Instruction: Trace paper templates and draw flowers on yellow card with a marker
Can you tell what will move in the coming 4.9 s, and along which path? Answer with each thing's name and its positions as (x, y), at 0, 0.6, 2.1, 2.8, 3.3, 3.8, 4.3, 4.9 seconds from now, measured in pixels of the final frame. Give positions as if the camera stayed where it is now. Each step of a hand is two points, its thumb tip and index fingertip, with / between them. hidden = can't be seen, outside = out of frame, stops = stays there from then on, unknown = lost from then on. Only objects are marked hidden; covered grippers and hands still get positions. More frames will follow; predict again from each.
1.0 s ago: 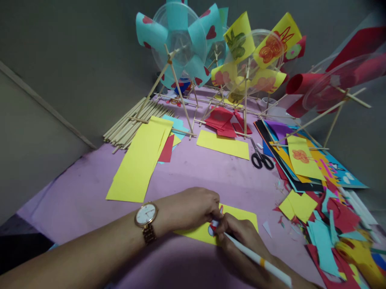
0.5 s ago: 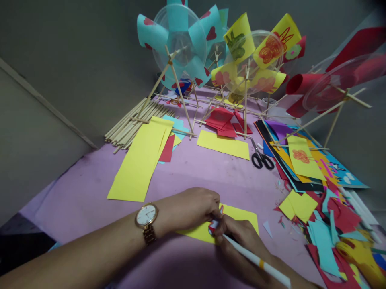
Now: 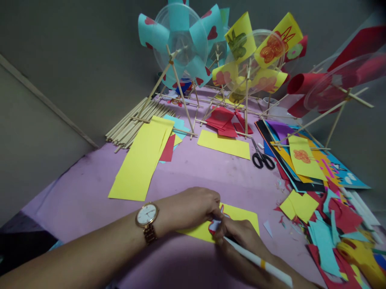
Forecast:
left hand: (215, 219)/(219, 232) (212, 225)/(220, 235) stops
right hand: (221, 235)/(223, 247) (221, 236)/(223, 249) (223, 242)/(223, 250) (225, 241)/(223, 253) (224, 240)/(223, 252) (226, 242)/(222, 254) (227, 243)/(225, 254) (227, 244)/(228, 255)

